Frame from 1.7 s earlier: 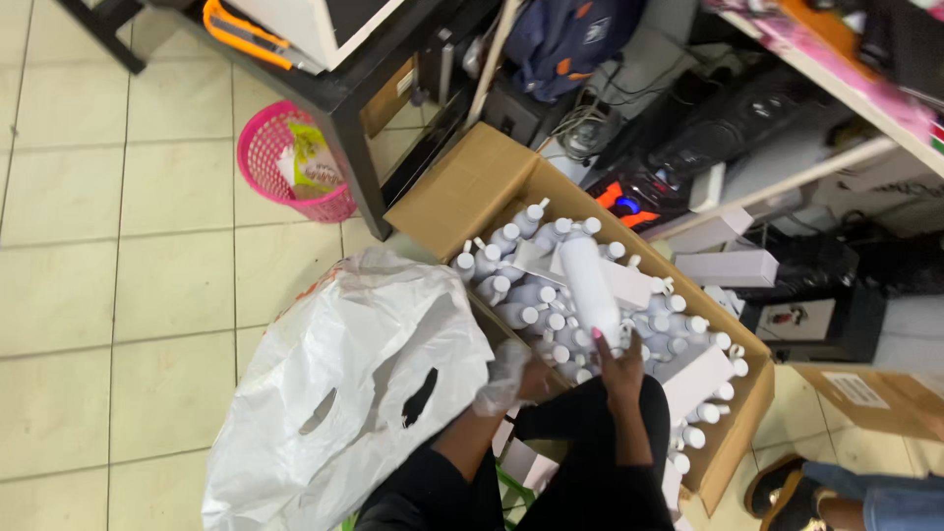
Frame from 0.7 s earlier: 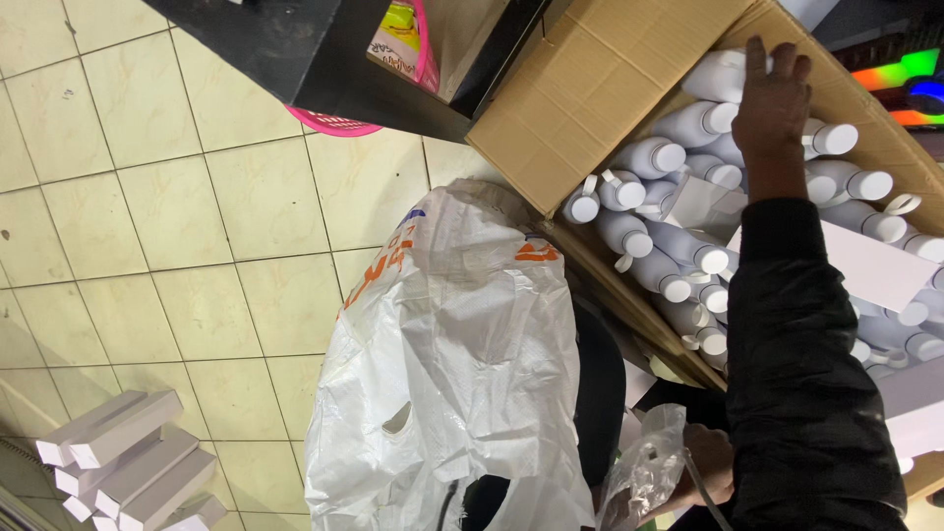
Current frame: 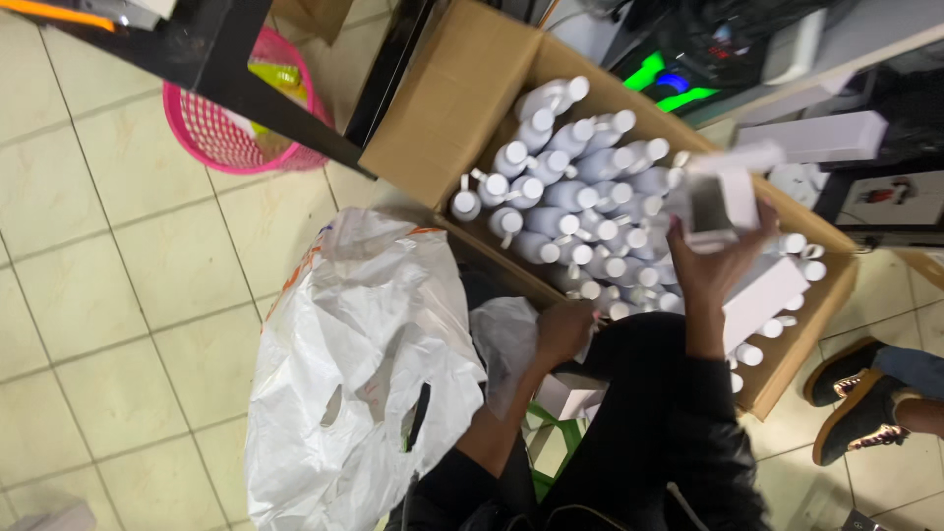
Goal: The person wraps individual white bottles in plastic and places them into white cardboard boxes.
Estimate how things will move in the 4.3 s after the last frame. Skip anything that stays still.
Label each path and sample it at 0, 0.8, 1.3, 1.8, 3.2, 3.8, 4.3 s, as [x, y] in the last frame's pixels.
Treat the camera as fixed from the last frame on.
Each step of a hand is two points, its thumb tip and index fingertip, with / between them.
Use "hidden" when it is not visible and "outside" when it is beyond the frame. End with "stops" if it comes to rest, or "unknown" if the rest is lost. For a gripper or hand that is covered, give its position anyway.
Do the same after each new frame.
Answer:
clear plastic wrap: [504, 347] [478, 384] [550, 432] [797, 492] hidden hidden hidden
white cardboard box: [720, 204] [543, 306] [552, 319] [573, 331] [576, 349] [573, 354] [571, 358]
left hand: [590, 318]/[585, 321] [569, 375]/[512, 323] [571, 400]/[527, 339] [571, 409]/[550, 345] [574, 400]/[555, 342] [567, 419]/[562, 346] [556, 416]/[560, 345]
right hand: [668, 223]/[757, 201] [604, 415]/[638, 393] [545, 426]/[539, 426] [722, 491]/[758, 465] [583, 438]/[612, 438] [616, 429]/[638, 413] [599, 415]/[622, 399]

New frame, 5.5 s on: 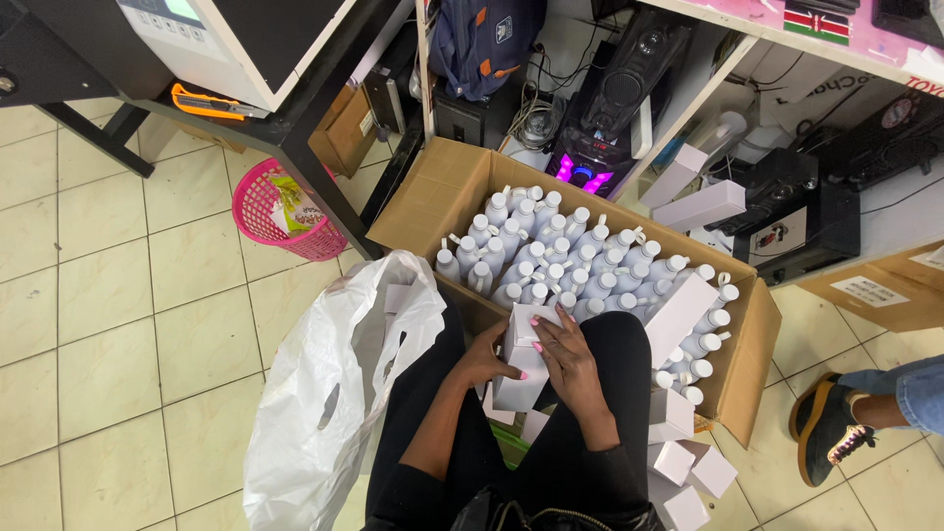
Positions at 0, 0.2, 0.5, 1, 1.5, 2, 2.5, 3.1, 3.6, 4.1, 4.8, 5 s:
white cardboard box: [524, 355] [521, 360] [521, 358] [534, 350] [638, 260] [645, 284] [636, 275] [627, 270] [642, 281] stops
white cardboard box: hidden hidden hidden hidden hidden hidden hidden hidden [358, 327] [565, 349] [542, 350] [536, 349]
left hand: [524, 375]/[520, 314] [522, 381]/[520, 323] [523, 383]/[521, 327] [535, 378]/[530, 319] [492, 335]/[495, 309] [406, 397]/[412, 379] [411, 351]/[389, 341] [401, 320]/[374, 340] [387, 354]/[327, 327] [584, 407]/[529, 314] [555, 375]/[529, 322] [539, 366]/[528, 321]
right hand: [540, 342]/[531, 322] [538, 349]/[529, 328] [523, 371]/[525, 333] [525, 379]/[553, 313] [612, 279]/[674, 303] [592, 304]/[606, 292] [579, 303]/[587, 292] [565, 293]/[573, 283] [572, 301]/[580, 288] [599, 319]/[580, 307] [546, 361]/[556, 309] [516, 379]/[536, 320]

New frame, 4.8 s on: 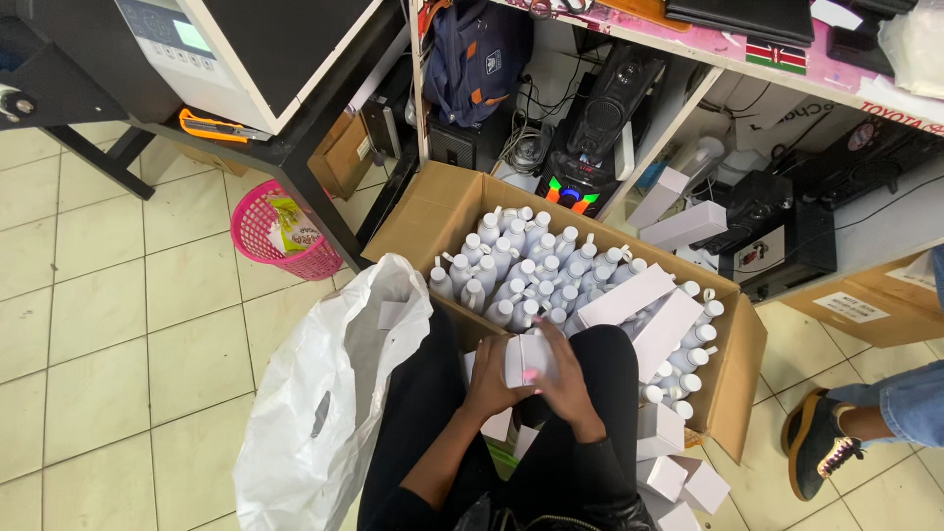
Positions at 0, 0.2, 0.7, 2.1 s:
right hand: [531, 370]/[541, 320] [503, 390]/[522, 331] [508, 393]/[539, 348] [535, 371]/[541, 371]

